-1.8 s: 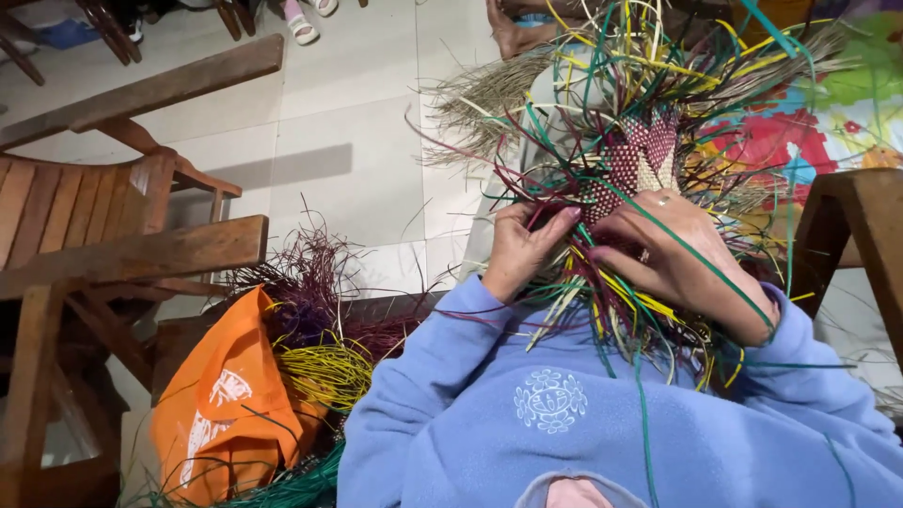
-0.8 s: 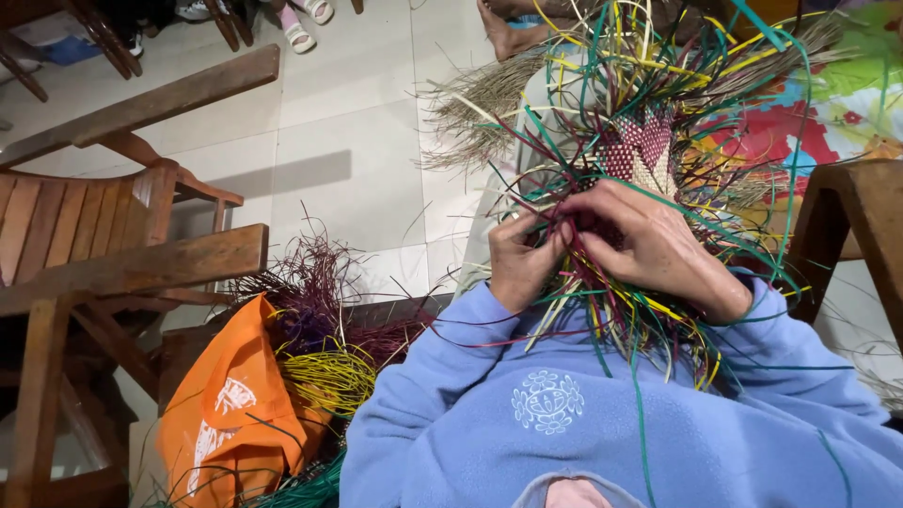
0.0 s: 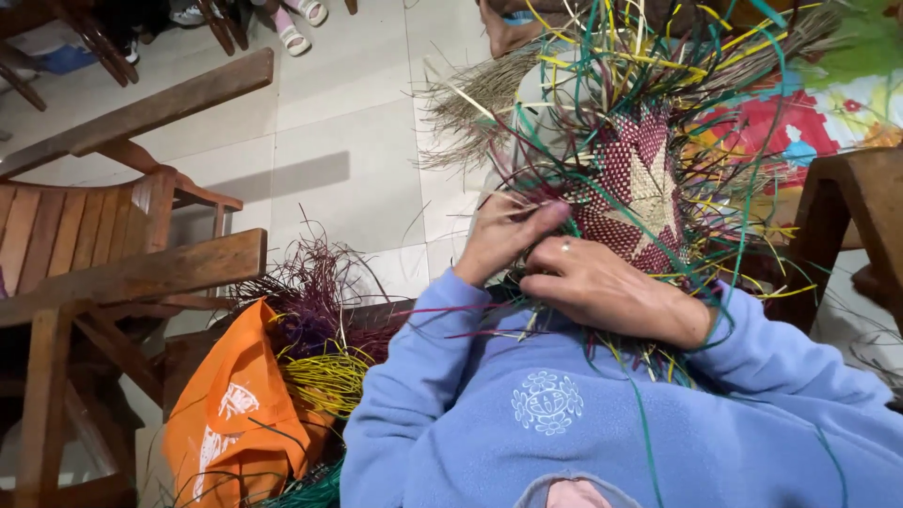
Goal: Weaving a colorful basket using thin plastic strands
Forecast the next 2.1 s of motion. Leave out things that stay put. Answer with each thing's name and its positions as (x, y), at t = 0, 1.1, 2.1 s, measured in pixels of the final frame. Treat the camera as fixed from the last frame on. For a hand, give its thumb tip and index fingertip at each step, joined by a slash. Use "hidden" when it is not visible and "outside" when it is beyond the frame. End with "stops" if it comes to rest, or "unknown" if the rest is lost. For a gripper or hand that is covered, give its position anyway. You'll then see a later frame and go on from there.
right hand: (533, 289)/(536, 291) (563, 207)/(563, 200) (570, 205)/(561, 196)

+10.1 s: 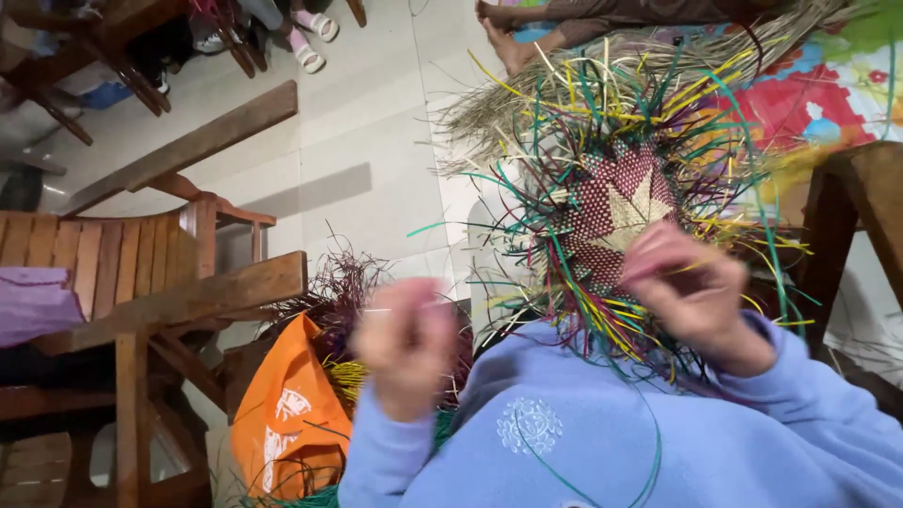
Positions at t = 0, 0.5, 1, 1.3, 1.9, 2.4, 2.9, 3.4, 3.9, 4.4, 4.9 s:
yellow plastic strand: (783, 167) (623, 310) (630, 254) (643, 237) (550, 308) (585, 300) (773, 253) (561, 337) (561, 281) (572, 284) hidden
left hand: (426, 300)/(434, 285) (571, 317)/(570, 309) (531, 334)/(531, 332) (509, 338)/(513, 340) (558, 314)/(557, 305) (488, 268)/(485, 267) (539, 256)/(526, 236) (563, 236)/(553, 232) (545, 220)/(542, 253) (439, 202)/(471, 247) (549, 264)/(547, 248)
right hand: (628, 278)/(624, 279) (579, 309)/(577, 300) (695, 158)/(694, 165) (784, 107)/(774, 106) (586, 307)/(570, 294) (663, 306)/(657, 293) (785, 177)/(781, 172) (563, 272)/(554, 270) (589, 310)/(587, 308) (603, 275)/(597, 279) (575, 237)/(582, 237)

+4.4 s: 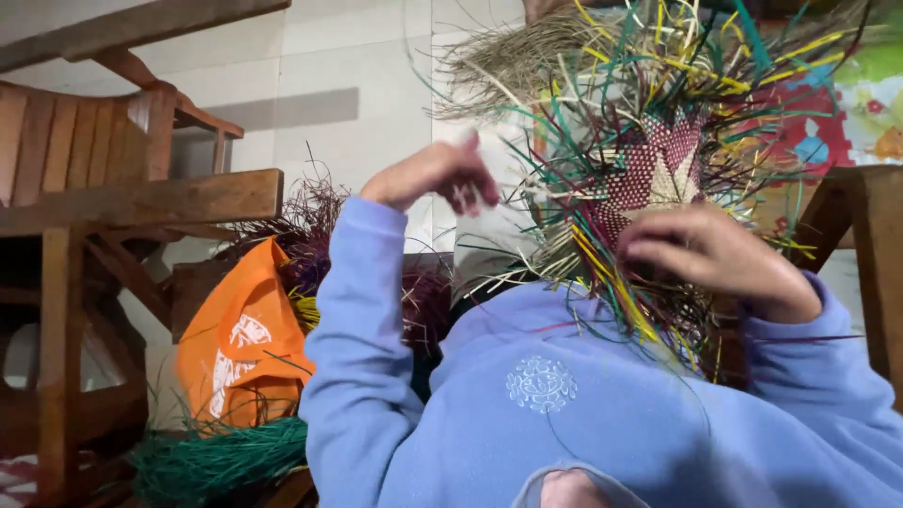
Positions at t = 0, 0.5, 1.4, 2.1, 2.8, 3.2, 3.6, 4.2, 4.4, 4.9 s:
left hand: (473, 139)/(493, 198) (577, 231)/(573, 214) (593, 200)/(581, 204) (591, 202)/(582, 205) (587, 203)/(579, 207) (586, 211)/(580, 215) (581, 214)/(577, 209) (577, 213)/(578, 212) (580, 218)/(580, 212) (583, 207)/(584, 200)
right hand: (630, 252)/(619, 255) (607, 207)/(613, 208) (614, 197)/(620, 195) (610, 193)/(621, 193) (613, 213)/(598, 207) (609, 217)/(607, 208) (604, 217)/(595, 203) (619, 230)/(581, 206) (599, 216)/(584, 200) (610, 214)/(593, 197)

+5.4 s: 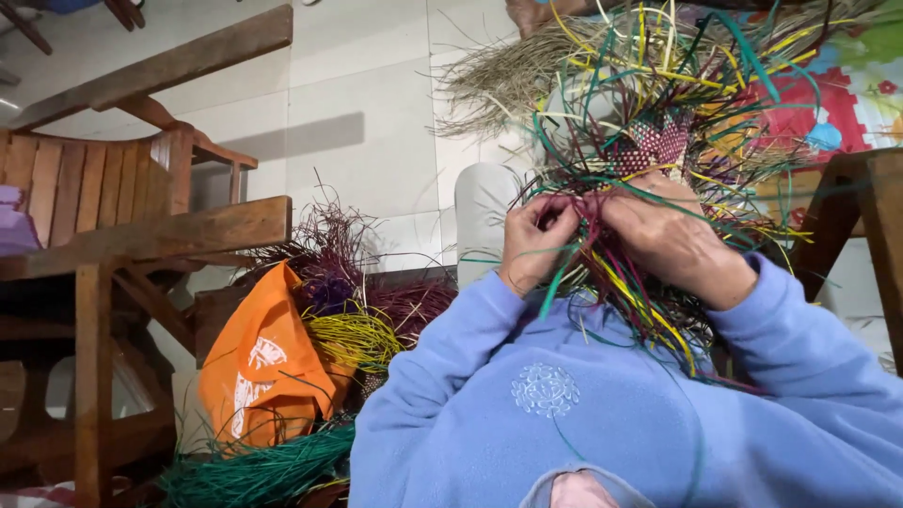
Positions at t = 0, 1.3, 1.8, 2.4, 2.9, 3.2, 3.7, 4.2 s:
left hand: (577, 209)/(576, 209) (548, 204)/(541, 203) (558, 206)/(549, 205) (581, 208)/(568, 206) (534, 160)/(569, 200) (487, 158)/(531, 198) (565, 238)/(551, 248) (551, 230)/(554, 226)
right hand: (611, 216)/(596, 211) (639, 264)/(645, 272) (659, 278)/(683, 282) (586, 254)/(580, 256) (599, 292)/(597, 293) (658, 256)/(644, 262) (630, 227)/(630, 223) (611, 225)/(610, 218)

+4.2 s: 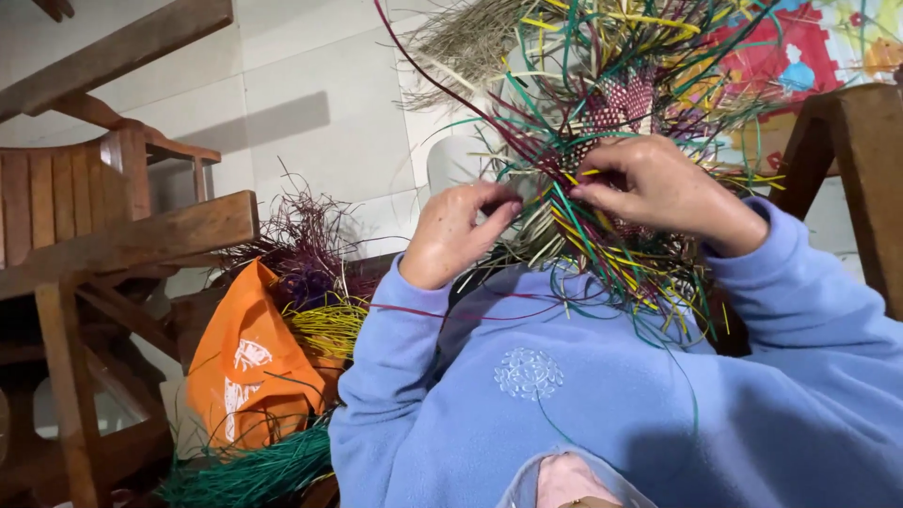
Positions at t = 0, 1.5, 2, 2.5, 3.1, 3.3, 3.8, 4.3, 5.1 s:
yellow plastic strand: hidden (592, 205) (592, 218) (584, 217) (583, 216) (528, 214) hidden hidden hidden
left hand: (517, 206)/(521, 200) (556, 217)/(558, 215) (558, 235)/(567, 231) (551, 232)/(541, 227) (543, 246)/(539, 246) (487, 235)/(484, 235) (545, 183)/(538, 181) (549, 180)/(544, 177) (546, 178)/(553, 174)
right hand: (579, 194)/(579, 186) (599, 217)/(586, 214) (589, 198)/(586, 194) (609, 205)/(600, 206) (612, 195)/(606, 187) (584, 189)/(590, 188) (563, 176)/(579, 178) (565, 181)/(565, 177) (561, 187)/(551, 187)

